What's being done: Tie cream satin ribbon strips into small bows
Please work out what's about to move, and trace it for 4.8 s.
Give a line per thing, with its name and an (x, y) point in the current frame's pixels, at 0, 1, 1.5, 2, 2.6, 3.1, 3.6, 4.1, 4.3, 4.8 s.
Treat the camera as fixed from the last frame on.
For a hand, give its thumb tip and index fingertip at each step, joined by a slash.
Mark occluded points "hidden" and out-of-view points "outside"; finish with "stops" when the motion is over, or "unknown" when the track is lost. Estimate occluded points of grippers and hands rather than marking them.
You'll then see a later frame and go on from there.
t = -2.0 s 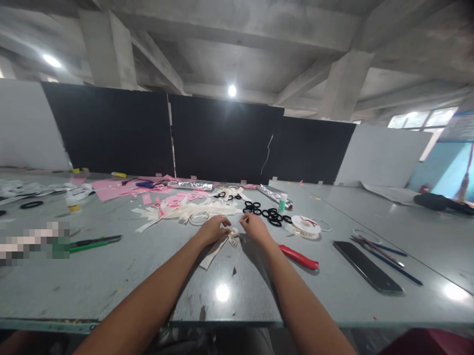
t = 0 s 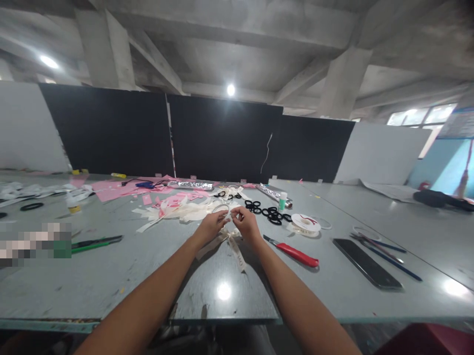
cream satin ribbon bow: (227, 239) (227, 239) (228, 240) (228, 228) stops
left hand: (229, 220)/(230, 212) (213, 220)/(214, 215) (225, 239)/(224, 233) (229, 223)/(224, 227) (231, 223)/(230, 223) (233, 223)/(233, 224) (227, 215)/(228, 222) stops
right hand: (234, 217)/(230, 213) (242, 210)/(240, 210) (235, 218)/(233, 215) (233, 214)/(230, 213) (234, 221)/(233, 213) (235, 219)/(234, 215) (235, 216)/(234, 212) (236, 220)/(234, 215) stops

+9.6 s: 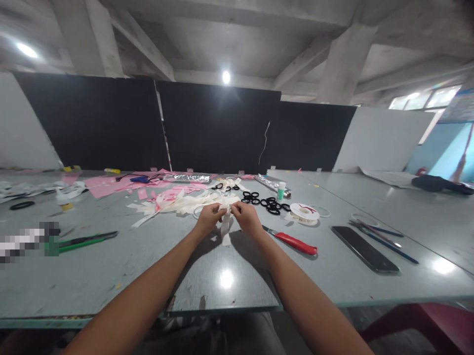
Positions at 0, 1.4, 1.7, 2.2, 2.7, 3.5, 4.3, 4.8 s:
cream satin ribbon bow: (226, 221) (220, 217) (220, 217) (221, 217) (224, 217) (223, 219) (213, 219) (213, 219)
left hand: (227, 210)/(224, 215) (227, 209)/(227, 210) (227, 208)/(226, 209) (228, 207)/(226, 208) (228, 207)/(226, 213) (226, 203)/(227, 208) (205, 197)/(208, 199) (206, 217)/(207, 217)
right hand: (233, 207)/(231, 212) (229, 207)/(230, 212) (229, 209)/(228, 212) (230, 207)/(230, 211) (230, 208)/(228, 210) (227, 206)/(225, 206) (272, 250)/(280, 261) unknown

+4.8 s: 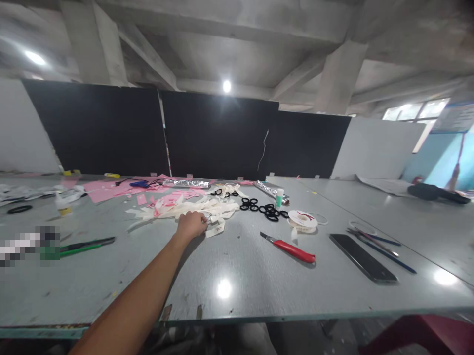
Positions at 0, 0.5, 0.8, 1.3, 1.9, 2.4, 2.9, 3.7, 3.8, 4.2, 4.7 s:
cream satin ribbon bow: (215, 229) (215, 229) (215, 229) (215, 229) (215, 229) (215, 229) (215, 229) (213, 220) (214, 222) (218, 213) (219, 223)
coil of thin white string: (203, 219) (202, 206) (211, 207) (218, 208) (218, 210) (220, 209) (199, 211) (192, 215) stops
left hand: (204, 224)/(205, 224) (204, 206)/(205, 206) (212, 209)/(211, 209) (220, 215)/(221, 213) (221, 215)/(222, 209) (223, 209)/(224, 206) (203, 213)/(205, 210) (215, 227)/(223, 210) (219, 227)/(224, 212) (218, 208)/(219, 211) (224, 215)/(223, 217)

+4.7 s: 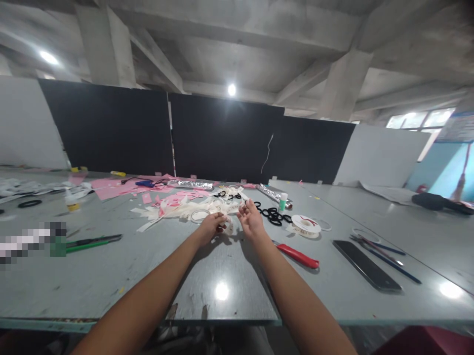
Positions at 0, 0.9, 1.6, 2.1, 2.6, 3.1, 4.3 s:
left hand: (228, 217)/(228, 219) (224, 208)/(224, 207) (225, 218)/(224, 217) (226, 218)/(225, 221) (226, 219)/(225, 222) (229, 220)/(226, 223) (230, 214)/(228, 221)
right hand: (247, 203)/(249, 200) (235, 210)/(235, 200) (232, 212)/(230, 205) (229, 216)/(224, 215) (230, 216)/(224, 216) (229, 217)/(229, 211) (227, 213)/(230, 220)

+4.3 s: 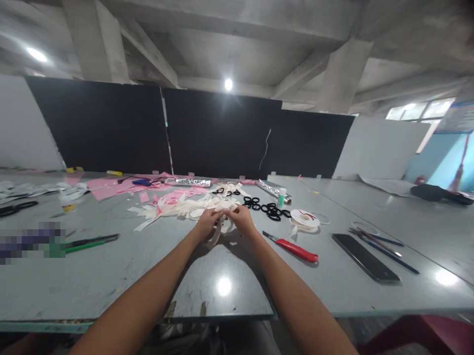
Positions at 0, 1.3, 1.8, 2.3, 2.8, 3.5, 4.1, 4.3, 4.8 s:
cream satin ribbon bow: (223, 224) (222, 218) (221, 219) (221, 220) (221, 219) (219, 214) stops

